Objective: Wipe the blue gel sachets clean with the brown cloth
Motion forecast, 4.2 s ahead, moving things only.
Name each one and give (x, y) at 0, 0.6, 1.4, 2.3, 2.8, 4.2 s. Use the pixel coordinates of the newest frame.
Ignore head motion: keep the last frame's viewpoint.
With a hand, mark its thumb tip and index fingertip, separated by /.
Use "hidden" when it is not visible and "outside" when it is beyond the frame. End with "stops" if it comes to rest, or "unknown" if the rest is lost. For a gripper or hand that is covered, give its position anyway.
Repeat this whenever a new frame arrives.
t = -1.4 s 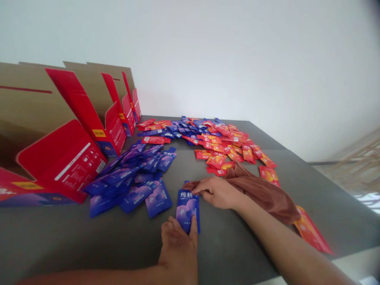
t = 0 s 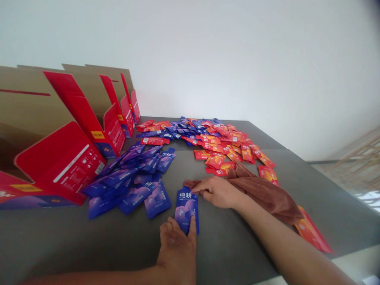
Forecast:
right hand: (204, 194)/(190, 196) (206, 195)/(194, 200) (189, 197)/(184, 196) (192, 198)/(186, 199) (192, 209)/(184, 211) (195, 191)/(189, 191)

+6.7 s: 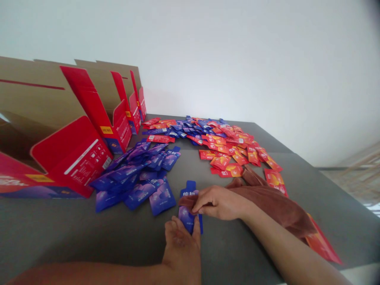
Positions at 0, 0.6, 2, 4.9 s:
brown cloth: (265, 203) (263, 200) (266, 200) (251, 192)
blue gel sachet: (190, 211) (189, 209) (175, 199) hidden
left hand: (182, 239)/(195, 219) (182, 235)/(195, 216) (207, 248)/(192, 204) unknown
right hand: (200, 213)/(193, 216) (197, 188)/(192, 188) (199, 191)/(192, 190) (203, 195)/(205, 188)

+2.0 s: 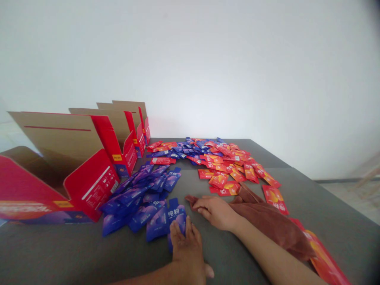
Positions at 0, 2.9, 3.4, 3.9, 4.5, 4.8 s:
brown cloth: (262, 218) (247, 210) (247, 206) stops
blue gel sachet: (177, 221) hidden hidden (166, 216) stops
right hand: (199, 211)/(193, 210) (202, 215)/(205, 207) (195, 212)/(194, 208) (205, 220)/(200, 217) (204, 224)/(203, 224) (207, 217)/(206, 218)

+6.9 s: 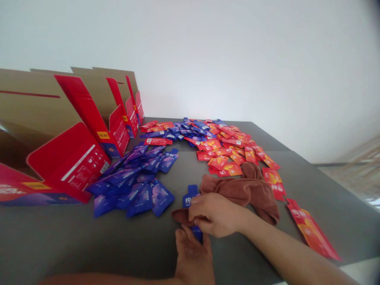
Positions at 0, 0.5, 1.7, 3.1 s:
right hand: (198, 220)/(195, 222) (201, 209)/(197, 210) (203, 200)/(201, 202) (200, 223)/(198, 227)

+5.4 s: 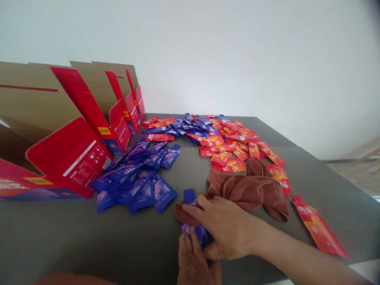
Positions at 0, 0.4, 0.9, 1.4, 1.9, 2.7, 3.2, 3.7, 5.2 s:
right hand: (204, 252)/(185, 210) (199, 213)/(188, 195) (197, 196)/(189, 193) (196, 197)/(187, 194) (196, 219)/(186, 217) (198, 196)/(190, 194) (199, 199)/(190, 198) (199, 200)/(191, 199) (198, 219)/(190, 221)

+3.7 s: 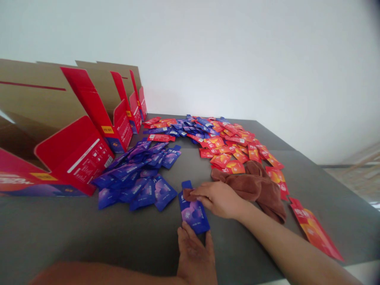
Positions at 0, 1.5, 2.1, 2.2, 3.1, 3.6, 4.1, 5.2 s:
right hand: (199, 200)/(191, 200) (199, 218)/(190, 221) (201, 214)/(191, 217) (201, 219)/(192, 224) (199, 198)/(191, 198) (198, 207)/(190, 208) (199, 215)/(189, 217) (201, 211)/(194, 213)

